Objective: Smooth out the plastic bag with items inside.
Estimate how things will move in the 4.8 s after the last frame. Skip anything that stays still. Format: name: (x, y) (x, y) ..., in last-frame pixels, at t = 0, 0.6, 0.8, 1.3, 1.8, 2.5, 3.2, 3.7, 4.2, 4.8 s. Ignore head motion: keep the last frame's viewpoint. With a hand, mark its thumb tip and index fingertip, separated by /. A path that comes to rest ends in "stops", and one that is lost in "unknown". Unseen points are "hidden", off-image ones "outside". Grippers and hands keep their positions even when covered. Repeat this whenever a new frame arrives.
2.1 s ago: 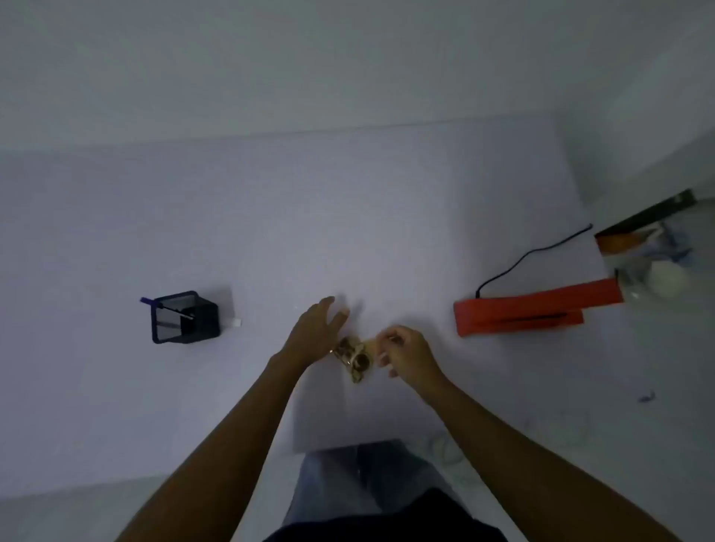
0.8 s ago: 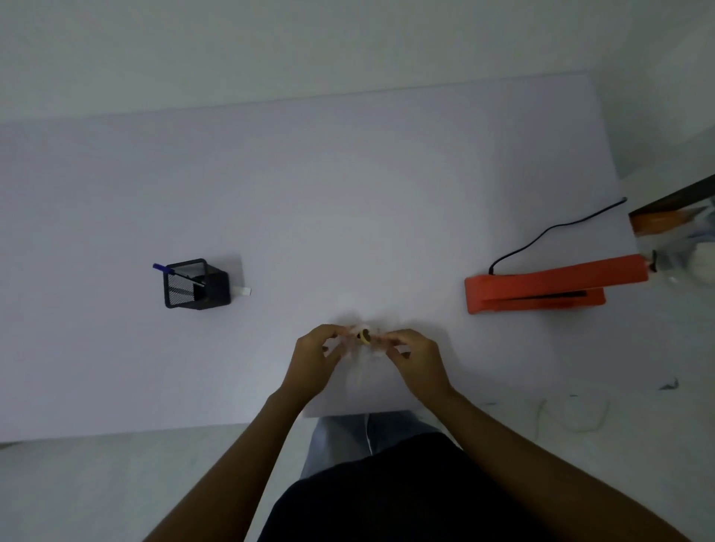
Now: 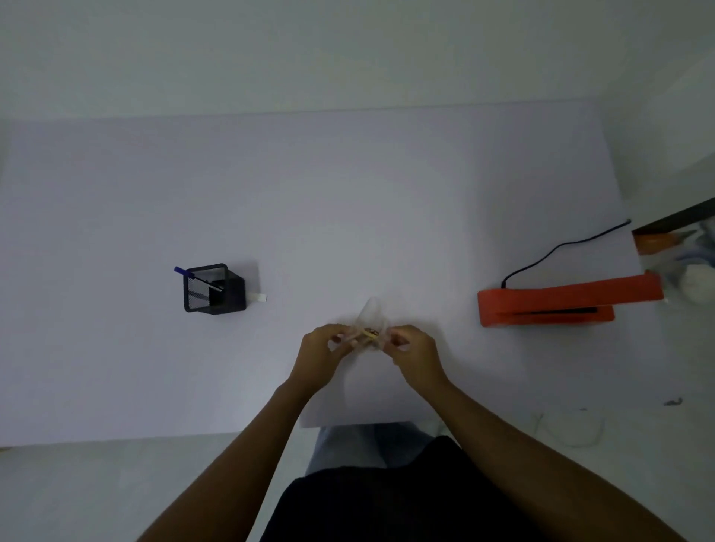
clear plastic bag of small items: (369, 332) (347, 334) (345, 328) (348, 325) (350, 324) (355, 318) (355, 324) (355, 316) stops
left hand: (355, 339)/(356, 333) (328, 327)/(330, 331) (329, 319)/(330, 322) (329, 313)/(327, 317) (328, 314)/(333, 310) (381, 355)/(367, 314) (382, 363)/(367, 321) (381, 369)/(368, 322) stops
right hand: (381, 343)/(382, 337) (370, 331)/(369, 337) (367, 322)/(368, 323) (370, 318)/(370, 330) (368, 318)/(378, 339) (373, 283)/(359, 297) (359, 276)/(342, 293) (366, 251)/(349, 262) (382, 244)/(363, 257) (387, 289)/(375, 292)

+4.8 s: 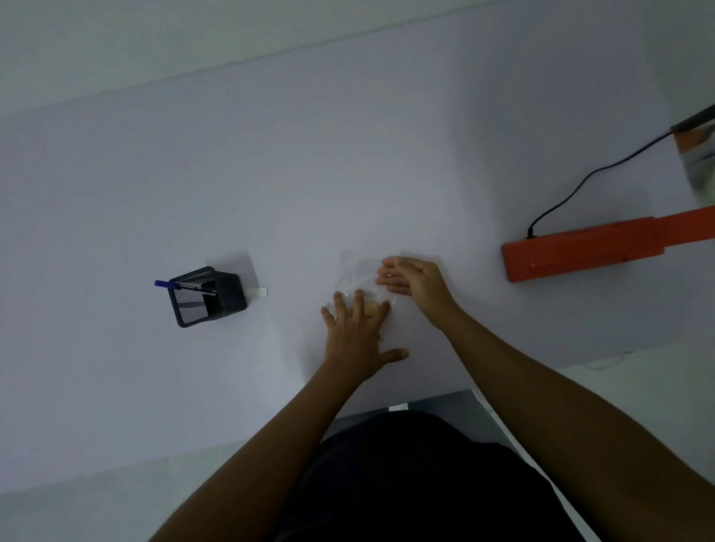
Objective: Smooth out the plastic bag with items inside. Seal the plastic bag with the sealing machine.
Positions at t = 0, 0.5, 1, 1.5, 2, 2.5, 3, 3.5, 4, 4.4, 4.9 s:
clear plastic bag of small items: (369, 298) (366, 296) (374, 314) (479, 312) (592, 317) (602, 309) (599, 301) (598, 299) stops
left hand: (406, 351)/(382, 299) (406, 352)/(381, 295) (382, 312)/(359, 289) (461, 301)/(465, 307) (579, 302)/(584, 311) (569, 283)/(576, 287) (567, 266)/(564, 275) (566, 268)/(563, 274) (560, 267)/(563, 277) (559, 266)/(565, 276) (574, 270)/(568, 277)
right hand: (397, 261)/(384, 266) (385, 294)/(394, 265) (390, 293)/(387, 294) (505, 302)/(501, 302) (621, 297)/(616, 302) (624, 268)/(616, 280) (616, 258)/(612, 269) (630, 258)/(617, 279) outside/(688, 250) (704, 228)/(685, 250) (623, 277)/(607, 293)

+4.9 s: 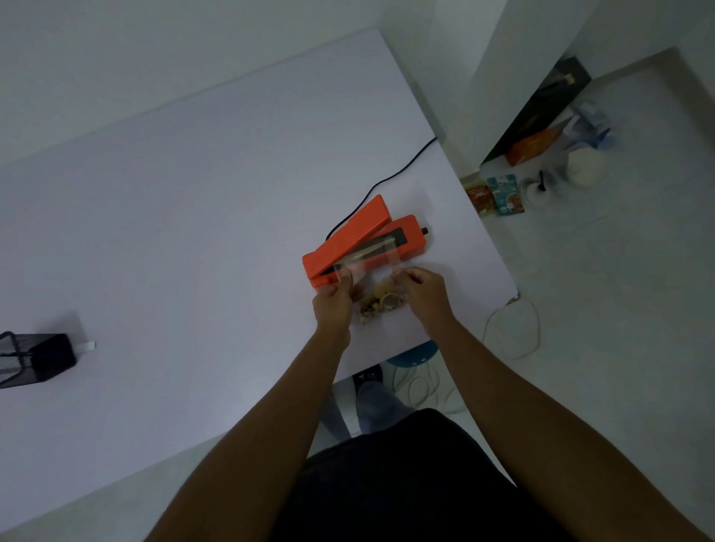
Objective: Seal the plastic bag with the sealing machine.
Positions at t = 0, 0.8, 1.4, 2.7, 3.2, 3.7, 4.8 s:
right hand: (395, 270)/(394, 287) (395, 266)/(391, 276) (394, 263)/(392, 273) (393, 258)/(392, 273) (402, 194)/(401, 215) (410, 208)/(413, 215) (413, 225)/(417, 229)

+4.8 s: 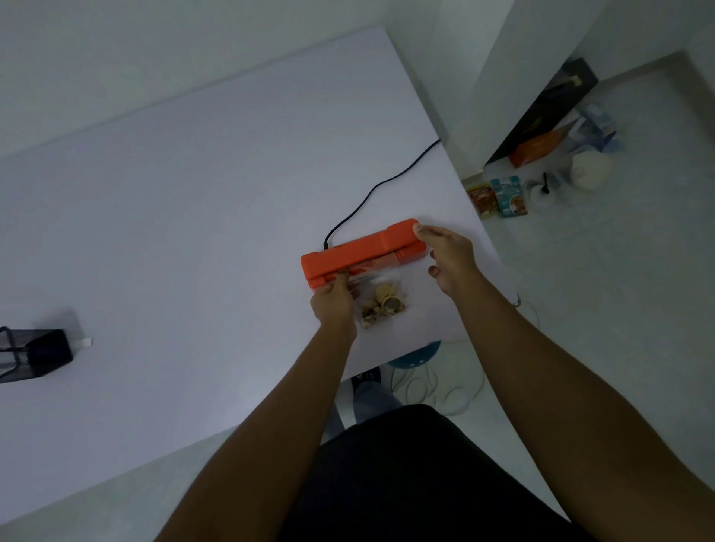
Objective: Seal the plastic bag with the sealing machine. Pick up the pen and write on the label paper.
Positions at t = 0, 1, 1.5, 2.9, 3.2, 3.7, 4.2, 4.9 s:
clear plastic bag of small items: (380, 294) (380, 293) (379, 293) (350, 294) (285, 324) (170, 344) (179, 325) (179, 326)
left hand: (343, 273)/(346, 276) (344, 271)/(346, 277) (345, 271)/(346, 277) (328, 278)/(337, 280) (256, 310)/(268, 313) (138, 328)/(147, 325) (144, 290)/(159, 296) (81, 303)/(84, 299)
right hand: (414, 227)/(417, 232) (414, 227)/(416, 230) (398, 227)/(394, 204) (394, 285)/(387, 280) (313, 304)/(309, 305) (190, 314)/(189, 318) (197, 284)/(193, 287) (146, 264)/(149, 262)

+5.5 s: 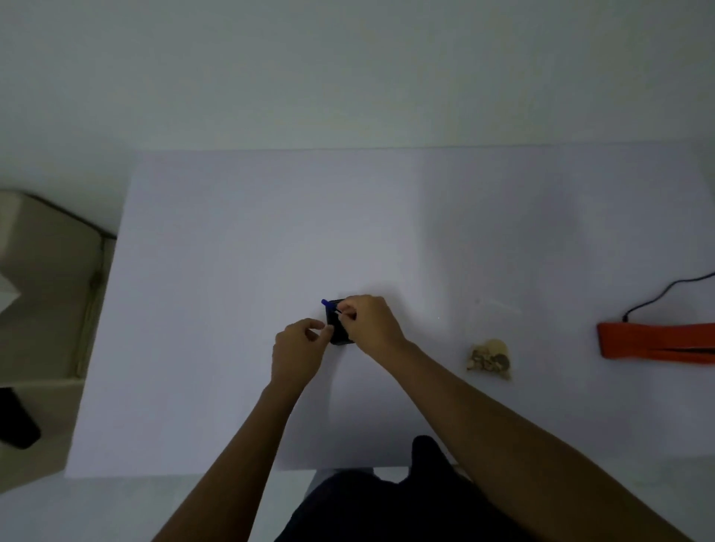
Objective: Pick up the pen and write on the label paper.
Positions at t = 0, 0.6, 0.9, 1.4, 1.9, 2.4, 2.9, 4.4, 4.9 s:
black mesh pen holder: (338, 325) (333, 305) (315, 288) stops
blue pen: (334, 308) (361, 294) (395, 311) (410, 327) (413, 322) (421, 333) (418, 339) (389, 346) (384, 352)
small blue pen cap: hidden (380, 274) (423, 281) (372, 328) (355, 332) (339, 336) (325, 340) stops
left hand: (329, 325)/(325, 327) (312, 317)/(311, 336) (293, 297)/(288, 316) (337, 308)/(338, 314) (375, 330)/(363, 361) (326, 338)/(324, 344) (332, 341)/(321, 331) (364, 331)/(366, 328) (362, 334)/(364, 331)
right hand: (349, 315)/(345, 320) (360, 294)/(362, 282) (405, 305)/(401, 283) (401, 297)/(385, 335) (395, 304)/(398, 332) (405, 312)/(398, 342) (406, 316)/(394, 346) (388, 343)/(383, 320) (388, 339)/(378, 328)

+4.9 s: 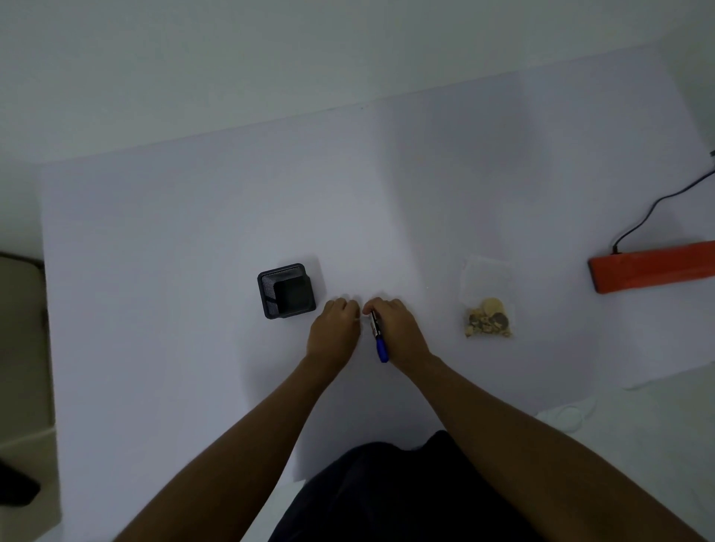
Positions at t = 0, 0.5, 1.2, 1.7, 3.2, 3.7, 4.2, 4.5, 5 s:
blue pen: (378, 336) (380, 319) (380, 320) (386, 325) (382, 325) stops
left hand: (351, 323)/(352, 320) (355, 336)/(357, 340) (363, 327)/(360, 343) (356, 329)/(354, 334) (365, 330)/(352, 332) stops
right hand: (378, 322)/(366, 314) (362, 302)/(362, 306) (368, 303)/(367, 318) (372, 306)/(371, 321) (372, 315)/(374, 330) stops

